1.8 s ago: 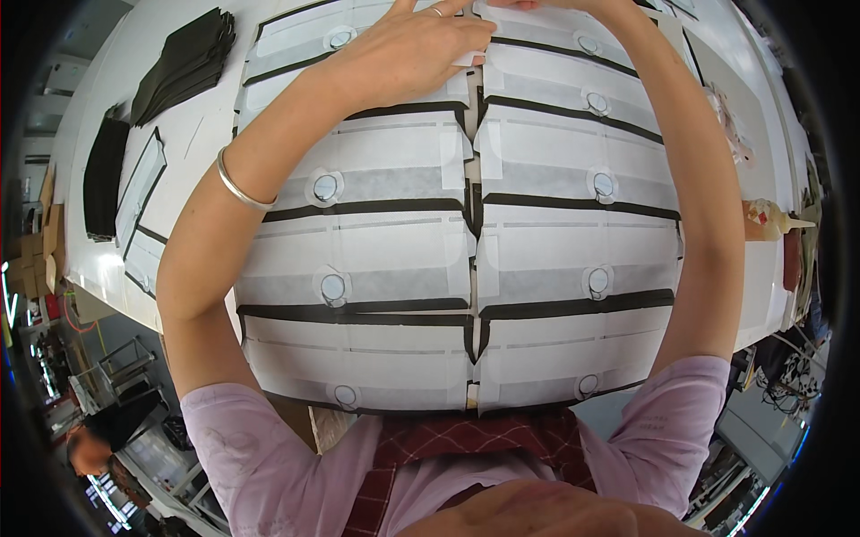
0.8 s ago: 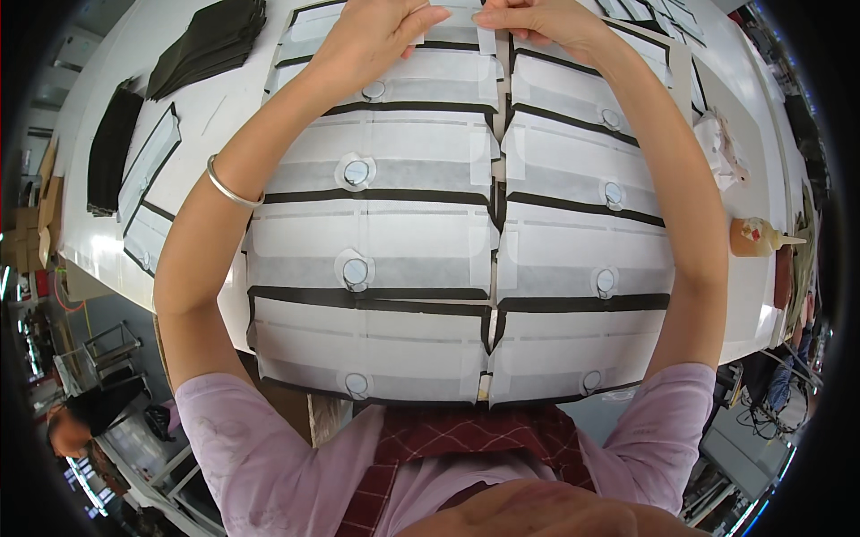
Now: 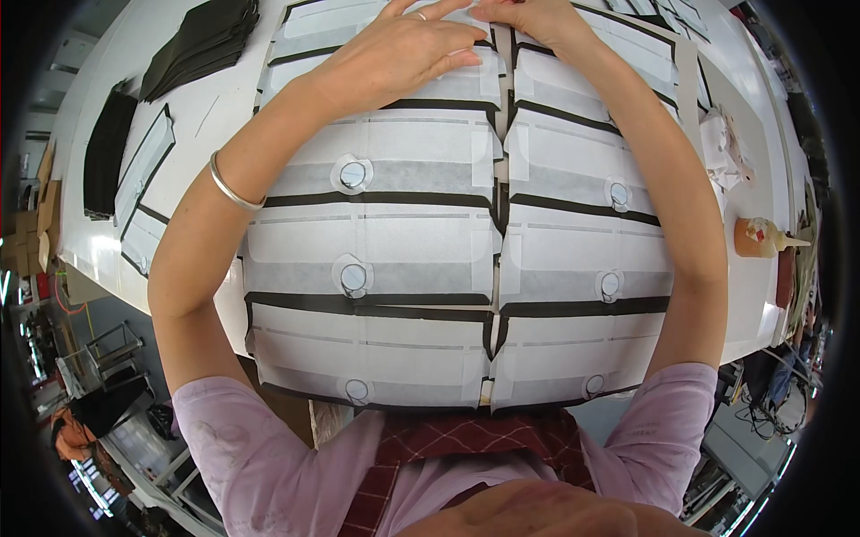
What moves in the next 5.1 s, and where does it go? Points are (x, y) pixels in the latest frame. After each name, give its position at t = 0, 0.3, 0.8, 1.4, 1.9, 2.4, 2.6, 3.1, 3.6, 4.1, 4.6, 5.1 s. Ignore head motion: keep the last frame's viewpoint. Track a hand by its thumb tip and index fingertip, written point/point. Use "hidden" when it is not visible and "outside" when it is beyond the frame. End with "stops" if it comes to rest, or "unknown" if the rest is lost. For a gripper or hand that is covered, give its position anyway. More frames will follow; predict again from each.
small white tape strip: hidden hidden (369, 192) (337, 343) (322, 351) (307, 359) (310, 361) (304, 363) (314, 326) (318, 327) (316, 318) hidden
left hand: (469, 63)/(470, 42) (469, 51)/(455, 39) (411, 181)/(385, 142) (335, 288)/(317, 269) (318, 295)/(301, 276) (346, 310)/(290, 247) (347, 320)/(259, 225) (348, 335)/(243, 239) (292, 304)/(267, 244) (323, 309)/(282, 241) (333, 310)/(283, 237) (329, 309)/(279, 232)
right hand: (472, 12)/(483, 15) outside (386, 185)/(393, 146) (316, 317)/(329, 300) (304, 319)/(303, 297) (312, 316)/(303, 285) (310, 316)/(310, 298) (325, 326)/(336, 314) (327, 288)/(354, 283) (326, 287)/(352, 280) (337, 280)/(330, 266) (367, 306)/(355, 296)

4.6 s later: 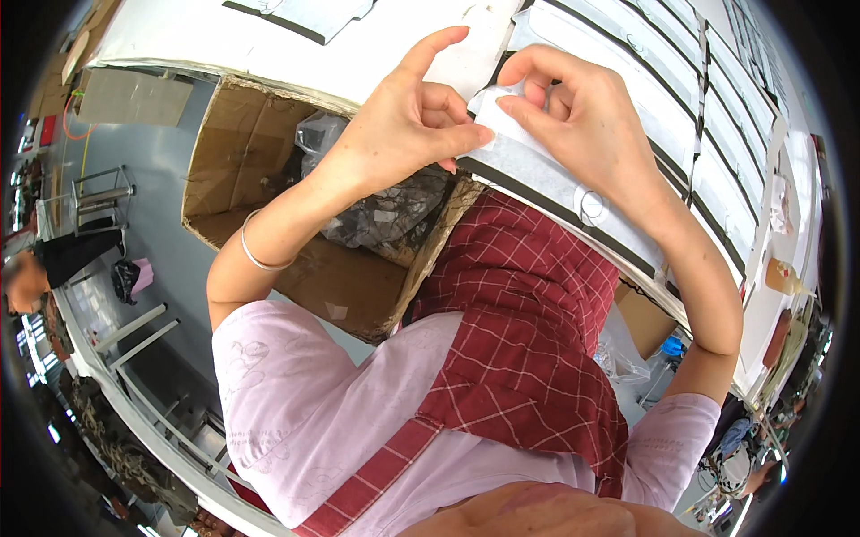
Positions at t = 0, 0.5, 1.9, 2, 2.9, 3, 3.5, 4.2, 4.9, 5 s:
small white tape strip: (489, 117) hidden hidden (513, 139) stops
left hand: (489, 133)/(464, 44) (472, 137)/(456, 40) (491, 102)/(483, 59) (505, 108)/(492, 66) (510, 164)/(489, 63) (510, 156)/(486, 61) (453, 96)/(430, 31) (598, 91)/outside (742, 211)/(747, 179) (745, 202)/(735, 183)
right hand: (513, 107)/(516, 90) (533, 150)/(529, 131) (571, 243)/(567, 210) (583, 241)/(575, 199) (563, 186)/(553, 149) (558, 180)/(554, 149) (714, 261)/(717, 247) (744, 248)/(752, 244) (770, 214)/(762, 210) (766, 203)/(756, 198)

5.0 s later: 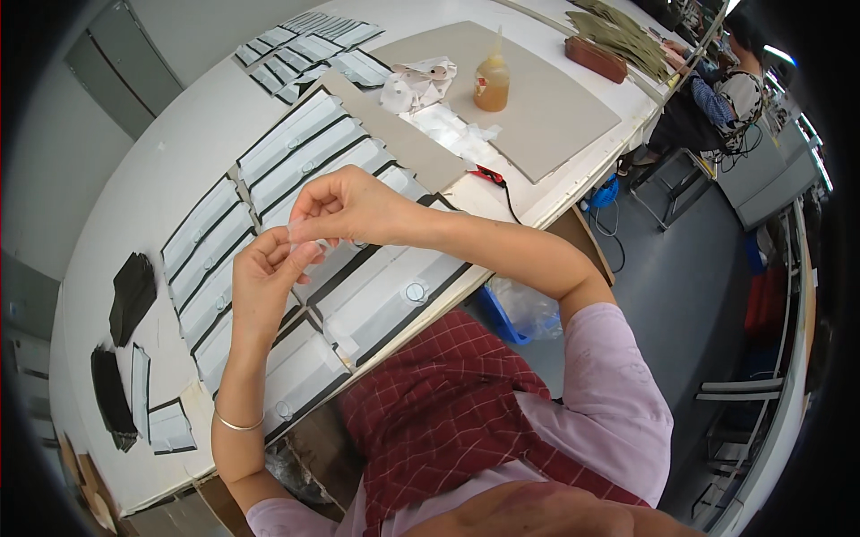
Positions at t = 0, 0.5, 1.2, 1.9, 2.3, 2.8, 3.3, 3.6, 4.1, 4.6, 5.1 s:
small white tape strip: (309, 246) (237, 295) (218, 375) (218, 375) (219, 376) (208, 378) stops
small white tape strip: (304, 247) (226, 301) (184, 393) hidden hidden hidden (200, 353) (197, 331) (197, 334) (195, 334) (189, 333)
left hand: (311, 245)/(310, 239) (233, 300)/(243, 302) (189, 398)/(195, 394) (236, 409)/(232, 411) (241, 408)/(237, 410) (227, 406)/(224, 409) (199, 365)/(195, 357) (184, 357)/(181, 342) (205, 369)/(200, 338) (203, 373)/(201, 341) (190, 333)/(185, 324)
right hand: (295, 235)/(303, 234) (223, 288)/(232, 283) (209, 373)/(218, 361) (213, 365)/(219, 352) (220, 352)/(211, 354) (204, 345)/(194, 351) (195, 340)/(202, 335) (188, 319)/(195, 318) (191, 320)/(193, 314) (203, 308)/(193, 314) (243, 218)/(238, 218)

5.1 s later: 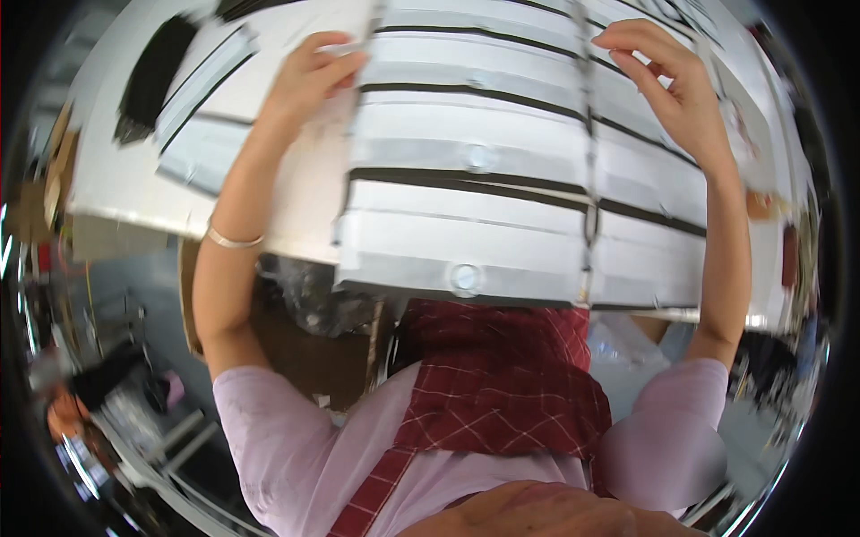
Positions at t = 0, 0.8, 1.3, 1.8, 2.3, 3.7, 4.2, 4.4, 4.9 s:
small white tape strip: hidden hidden hidden (682, 178) (643, 113) (411, 15) (399, 18) (397, 19) (392, 19)
small white tape strip: hidden hidden hidden hidden (645, 114) hidden (358, 17) (355, 16) (365, 29)
left hand: (360, 57)/(354, 43) (323, 64)/(316, 41) (400, 24)/outside (690, 208)/(693, 170) (636, 133)/(624, 133) (345, 7)/(347, 17) (350, 11)/(350, 19) (345, 11)/(342, 9) (358, 18)/(366, 16)
right hand: (621, 53)/(607, 42) (729, 211)/(737, 212) (724, 202)/(726, 206) (699, 199)/(692, 195) (666, 140)/(657, 117) (391, 3)/outside (384, 5)/outside (384, 6)/(390, 3) (387, 6)/(395, 3)

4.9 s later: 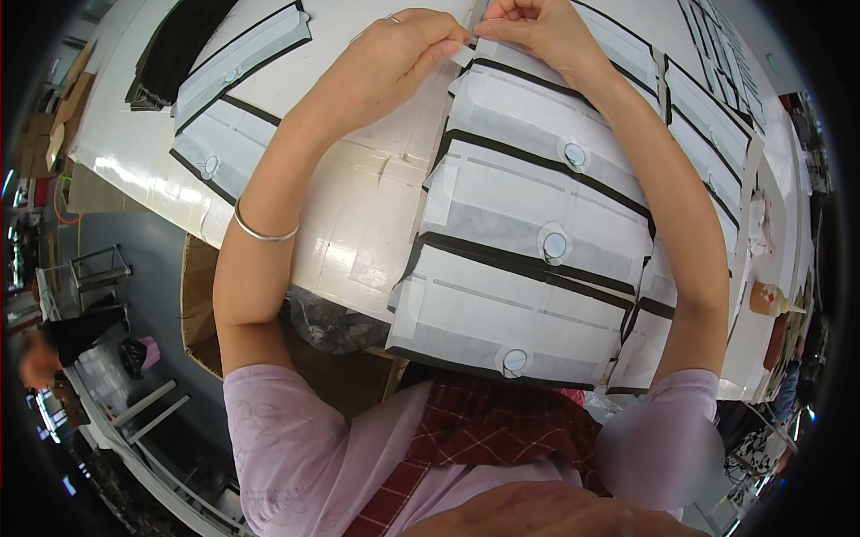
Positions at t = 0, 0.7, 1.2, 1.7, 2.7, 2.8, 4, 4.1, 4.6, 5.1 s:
small white tape strip: (461, 56) (471, 79) (439, 54) (419, 4) outside outside outside outside outside hidden
left hand: (460, 43)/(463, 39) (469, 67)/(470, 59) (425, 45)/(434, 41) (399, 18)/outside (421, 9)/outside (423, 10)/outside (421, 12)/outside stops
right hand: (479, 28)/(488, 27) (507, 33)/(504, 18) (486, 31)/(469, 21) (427, 35)/(439, 32) outside outside outside (524, 1)/outside (537, 13)/(506, 3) (544, 15)/outside

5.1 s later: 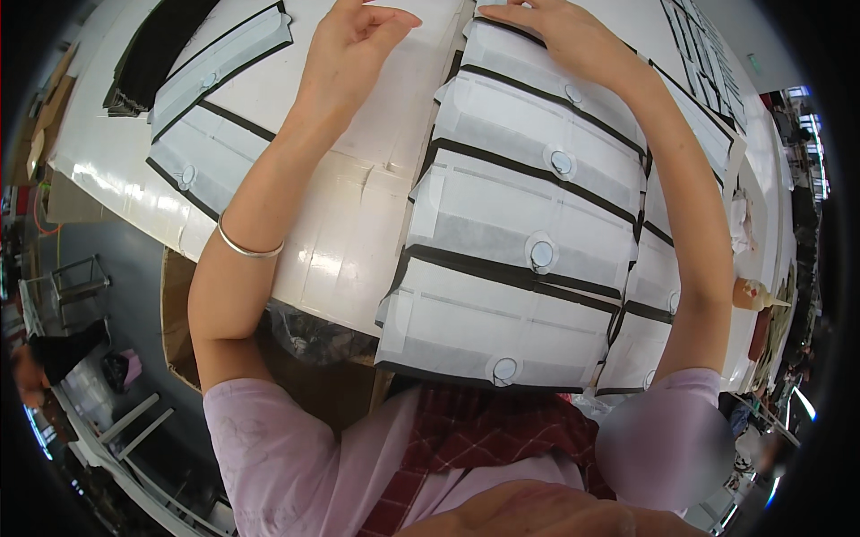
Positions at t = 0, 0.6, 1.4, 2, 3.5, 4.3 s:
left hand: (405, 22)/outside (436, 63)/(415, 22) (400, 10)/outside (705, 245)/(708, 230) (726, 266)/(722, 253) (725, 258)/(720, 245)
right hand: (530, 21)/(490, 5) (533, 13)/outside (710, 346)/(708, 341) (716, 260)/(721, 256) (736, 266)/(733, 262) (720, 257)/(719, 252)

